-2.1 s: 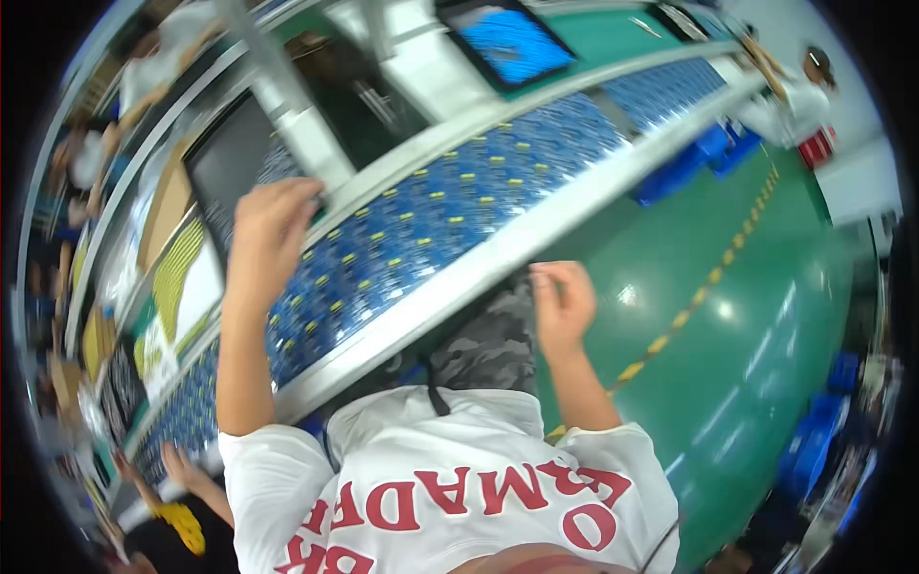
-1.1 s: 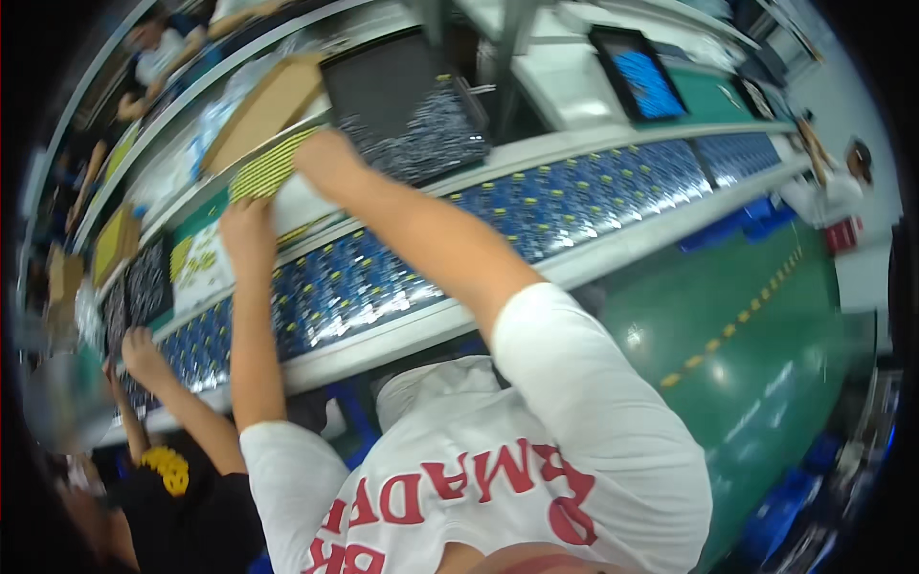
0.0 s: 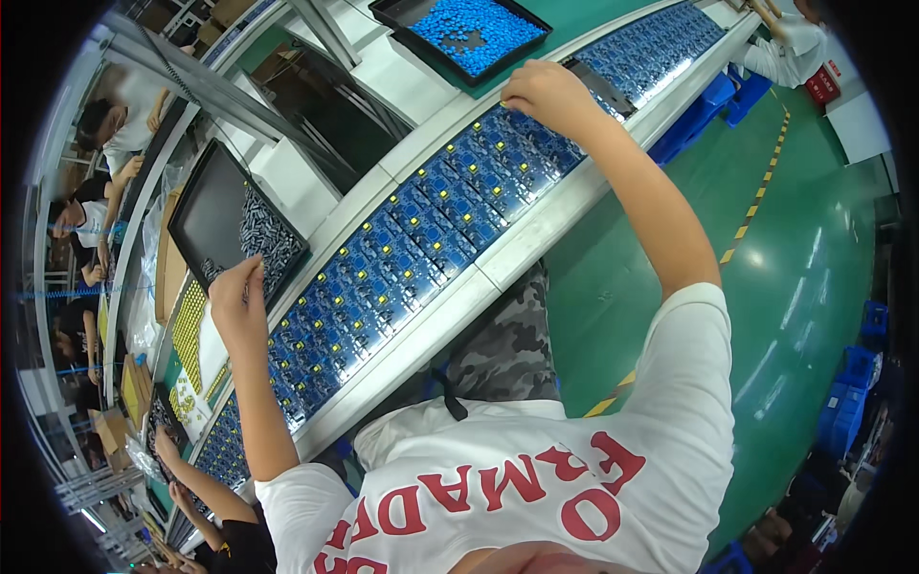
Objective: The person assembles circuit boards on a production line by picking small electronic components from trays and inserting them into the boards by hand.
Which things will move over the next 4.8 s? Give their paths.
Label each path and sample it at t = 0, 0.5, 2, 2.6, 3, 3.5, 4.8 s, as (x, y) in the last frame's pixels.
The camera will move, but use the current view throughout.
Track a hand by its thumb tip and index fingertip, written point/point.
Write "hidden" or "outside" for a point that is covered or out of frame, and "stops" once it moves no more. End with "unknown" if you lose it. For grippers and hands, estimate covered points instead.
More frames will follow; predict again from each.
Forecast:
small yellow electronic component: (504, 103) (496, 108) (525, 95) (537, 99) hidden hidden hidden
small yellow electronic component: (260, 258) (348, 240) (514, 124) (516, 121) hidden hidden hidden
left hand: (253, 269)/(251, 260) (339, 242)/(339, 230) (516, 122)/(502, 117) (514, 115)/(506, 112) (346, 203)/(344, 197) (206, 330)/(202, 323) (190, 318)/(188, 314)
right hand: (510, 100)/(511, 94) (504, 104)/(507, 102) (547, 98)/(547, 93) (554, 104)/(558, 98) (492, 122)/(493, 111) (221, 312)/(221, 308) (525, 124)/(526, 116)

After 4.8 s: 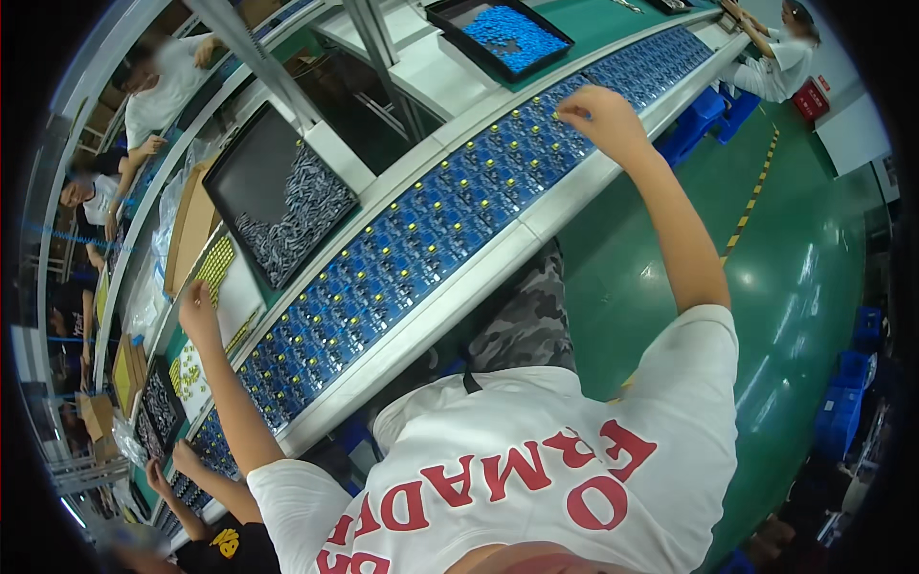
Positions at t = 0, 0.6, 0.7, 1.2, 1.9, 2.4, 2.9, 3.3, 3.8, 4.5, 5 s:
small yellow electronic component: (557, 115) (569, 132) stops
small yellow electronic component: (200, 286) (362, 180) (392, 174) (489, 153) (502, 161) (491, 165) (492, 167) (485, 167) (543, 95) stops
left hand: (207, 284)/(204, 281) (357, 181)/(352, 176) (388, 177)/(383, 171) (487, 154)/(483, 147) (498, 162)/(496, 152) (488, 168)/(486, 159) (488, 171)/(485, 162) (482, 173)/(479, 164) (545, 95)/(541, 91) (538, 86)/(531, 81) (533, 86)/(529, 82)
right hand: (558, 111)/(558, 106) (574, 133)/(572, 131) (573, 133)/(571, 131) (568, 130)/(568, 131) (571, 135)/(566, 131) (571, 133)/(568, 130) (574, 131)/(571, 127) (576, 131)/(573, 127) (601, 155)/(602, 148) (604, 221)/(608, 215) (601, 226)/(604, 221)

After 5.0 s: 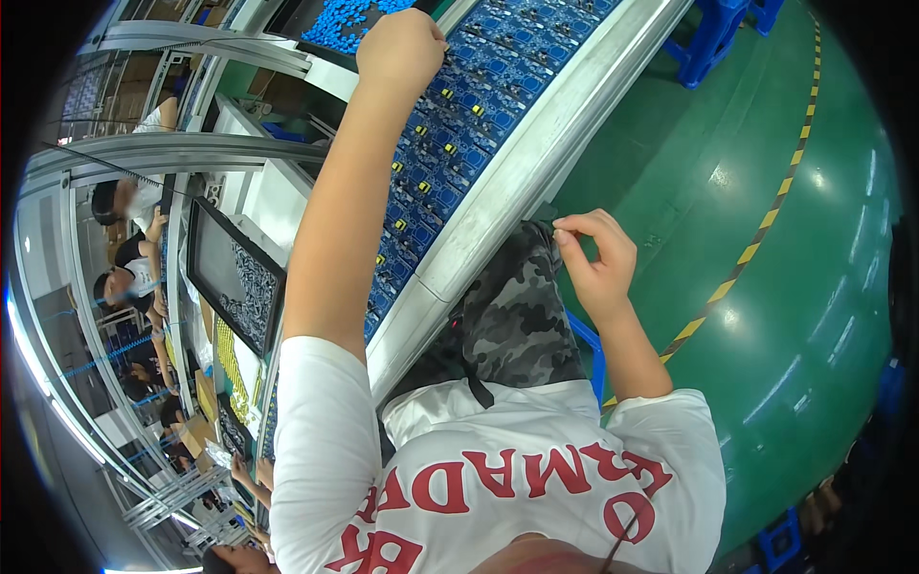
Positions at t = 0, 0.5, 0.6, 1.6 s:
left hand: (434, 43)/(431, 39) (300, 176)/(304, 158) (232, 301)/(229, 288) (247, 351)/(240, 344)
right hand: (559, 231)/(561, 224) (530, 246)/(527, 237) (505, 243)/(501, 232) (246, 324)/(248, 320)

